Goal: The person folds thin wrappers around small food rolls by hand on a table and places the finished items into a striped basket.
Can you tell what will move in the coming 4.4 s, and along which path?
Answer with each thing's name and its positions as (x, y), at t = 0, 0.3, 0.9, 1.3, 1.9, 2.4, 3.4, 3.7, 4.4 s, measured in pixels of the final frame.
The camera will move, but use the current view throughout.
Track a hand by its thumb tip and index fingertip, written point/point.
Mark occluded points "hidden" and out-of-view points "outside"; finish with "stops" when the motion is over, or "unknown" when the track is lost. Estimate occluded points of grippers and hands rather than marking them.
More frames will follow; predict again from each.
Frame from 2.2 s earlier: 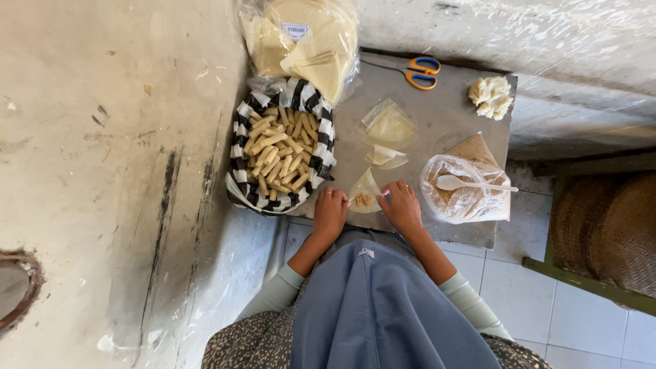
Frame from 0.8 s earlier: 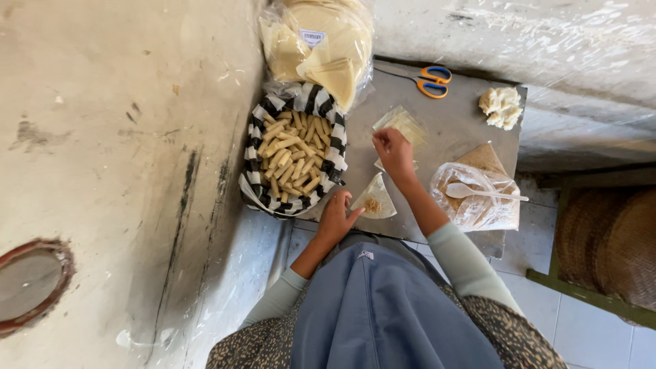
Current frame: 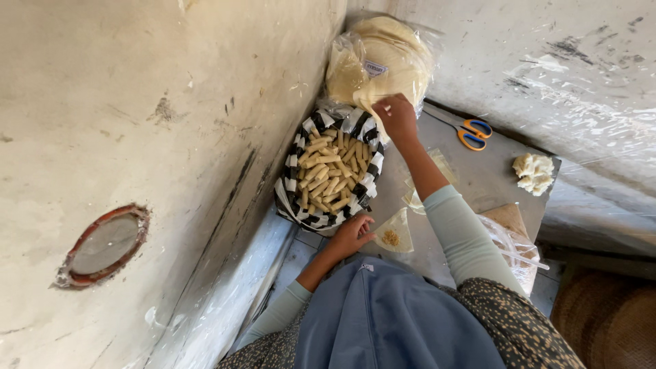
thin pale wrapper patch: hidden hidden hidden hidden hidden hidden (376, 122) (396, 104) (402, 201)
stack of cut wrapper wedges: (377, 105) (383, 101) (395, 93) (421, 118) hidden hidden hidden hidden hidden
left hand: (375, 236)/(371, 223) (373, 232)/(370, 222) (371, 227)/(370, 220) (370, 226)/(370, 220) (370, 224)/(370, 220) (369, 223)/(369, 219) (372, 228)/(371, 221) (371, 230)/(370, 224) (400, 200)/(399, 199)
right hand: (374, 107)/(379, 105) (347, 92)/(344, 84) (389, 114)/(393, 102) (427, 111)/(428, 93) (380, 89)/(388, 64) (384, 124)/(388, 119) (370, 119)/(378, 117) (409, 82)/(400, 95) (409, 202)/(408, 197)

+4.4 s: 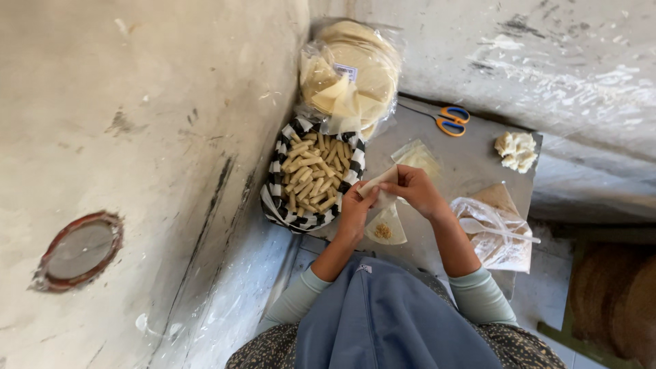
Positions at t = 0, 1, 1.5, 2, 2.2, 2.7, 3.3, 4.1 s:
thin pale wrapper patch: (378, 188) (395, 215) hidden hidden hidden hidden hidden hidden
left hand: (377, 187)/(377, 186) (392, 222)/(391, 217) (377, 230)/(370, 225) (376, 231)/(369, 227) (377, 232)/(369, 223) (383, 238)/(376, 223) (381, 232)/(382, 229) (384, 225)/(377, 221)
right hand: (383, 186)/(383, 182) (402, 216)/(402, 212) (396, 233)/(404, 230) (395, 235)/(406, 232) (395, 234)/(407, 227) (394, 230)/(405, 220) (392, 244)/(392, 232) (394, 228)/(396, 225)

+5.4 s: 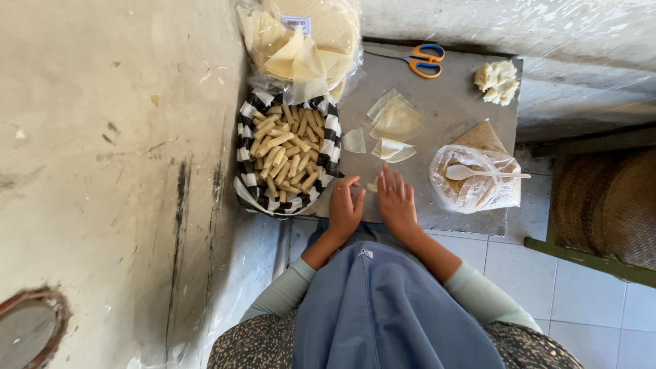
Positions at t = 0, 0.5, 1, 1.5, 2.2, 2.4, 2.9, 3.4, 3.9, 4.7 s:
thin triangular wrapper for a roll: (372, 188) (381, 173) (353, 156) hidden hidden hidden hidden hidden hidden hidden
thin triangular wrapper for a roll: (394, 151) (401, 153) (396, 153) (376, 178) (386, 181) (385, 179) (393, 186) (403, 152) (389, 177) (386, 192)
small translucent wrapper scrap: (354, 141) (354, 141) (354, 141) (354, 141) (354, 141) (354, 141) (354, 141) (354, 141) (354, 141) (371, 175)
left hand: (363, 192)/(357, 178) (383, 181)/(376, 161) (350, 165)/(342, 159) (370, 181)/(370, 169) (382, 180)/(383, 177) (377, 176)/(378, 175) (365, 167)/(369, 166) (361, 175)/(362, 169) (372, 188)/(362, 180) (369, 181)/(365, 167)
right hand: (386, 195)/(383, 173) (415, 167)/(405, 143) (408, 155)/(404, 147) (394, 182)/(385, 172) (400, 184)/(391, 174) (398, 186)/(393, 178) (413, 200)/(413, 194) (416, 174)/(411, 164) (403, 163)/(402, 158) (381, 179)/(382, 164)

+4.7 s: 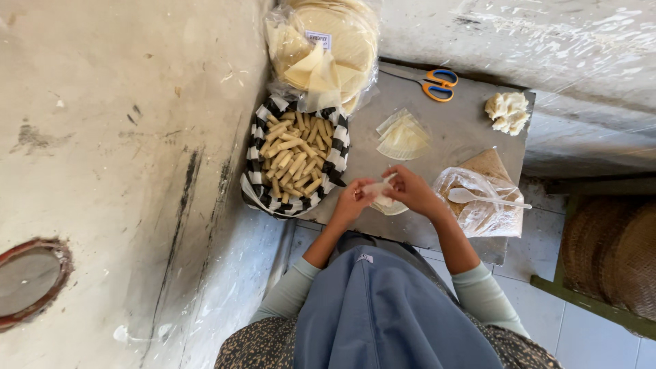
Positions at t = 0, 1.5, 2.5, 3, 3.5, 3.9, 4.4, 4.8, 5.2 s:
white plastic spoon: (480, 199) (497, 210) (419, 211) (414, 217) (482, 203) stops
left hand: (374, 193)/(372, 180) (387, 210)/(375, 199) (382, 211)/(375, 195) (382, 212)/(376, 196) (387, 215)/(380, 196) (384, 217)/(385, 202) (384, 215)/(388, 207) (385, 211)/(386, 206) (382, 199)/(379, 193)
right hand: (385, 192)/(388, 178) (509, 210)/(502, 209) (432, 210)/(427, 209) (424, 223)/(422, 219) (501, 202)/(495, 201) (487, 209)/(503, 208) (404, 208)/(411, 202) (394, 219)/(398, 206) (393, 200)/(396, 192)

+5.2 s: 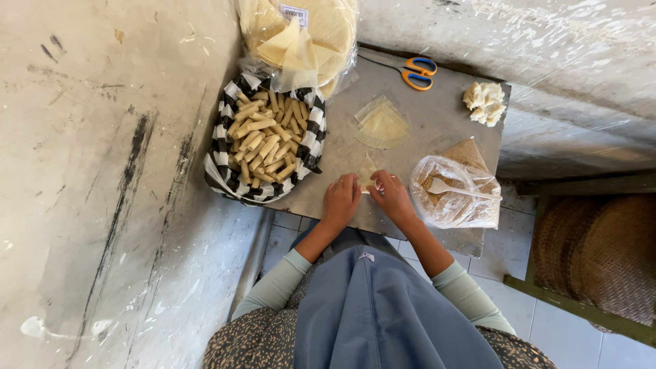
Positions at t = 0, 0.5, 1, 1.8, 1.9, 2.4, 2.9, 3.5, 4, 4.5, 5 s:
thin triangular wrapper for a roll: (367, 180) (368, 177) (368, 176) (370, 184) (372, 182) (373, 171) (377, 166) (381, 161) hidden hidden hidden
thin triangular wrapper for a roll: hidden hidden hidden hidden hidden hidden hidden hidden hidden (387, 133) (378, 170)
white plastic spoon: (457, 190) (457, 190) (457, 190) (457, 190) (457, 190) (457, 190) (461, 191) (462, 194) (470, 197) (474, 206) (423, 185)
left hand: (360, 187)/(357, 180) (363, 192)/(359, 188) (363, 182)/(356, 179) (362, 188)/(354, 175) (364, 181)/(358, 168) (372, 167)/(372, 157) (373, 168)/(371, 164) (376, 165)/(376, 155) (271, 127)/(267, 116) (392, 170)/(388, 151) (360, 176)/(357, 165)
right hand: (371, 189)/(375, 180) (373, 194)/(373, 188) (375, 185)/(378, 182) (383, 205)/(374, 190) (383, 206)/(376, 184) (437, 182)/(454, 165) (481, 196)/(496, 191) (493, 192)/(485, 193) (498, 203)/(492, 203) (510, 217)/(503, 216) (462, 189)/(455, 189)

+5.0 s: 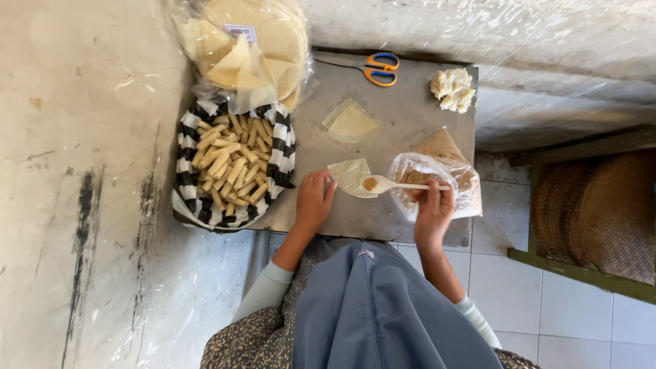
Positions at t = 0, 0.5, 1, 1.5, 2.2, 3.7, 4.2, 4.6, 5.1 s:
thin triangular wrapper for a roll: (352, 176) (356, 179) (354, 182) (348, 190) (347, 186) (343, 188) stops
white plastic spoon: (398, 186) (369, 186) (389, 177) (432, 184) stops
left hand: (335, 185)/(330, 175) (339, 171)/(332, 168) (337, 180)/(330, 175) (332, 197)/(327, 184) (333, 207)/(333, 194) (336, 207)/(336, 197) (336, 206)/(335, 198) (336, 205)/(332, 193) (335, 195)/(331, 193)
right hand: (436, 184)/(430, 185) (381, 189)/(381, 187) (422, 173)/(415, 172) (456, 181)/(457, 178) (367, 194)/(371, 189) (357, 199)/(353, 193) (348, 202)/(349, 196) (344, 203)/(344, 197) (342, 209)/(343, 196)

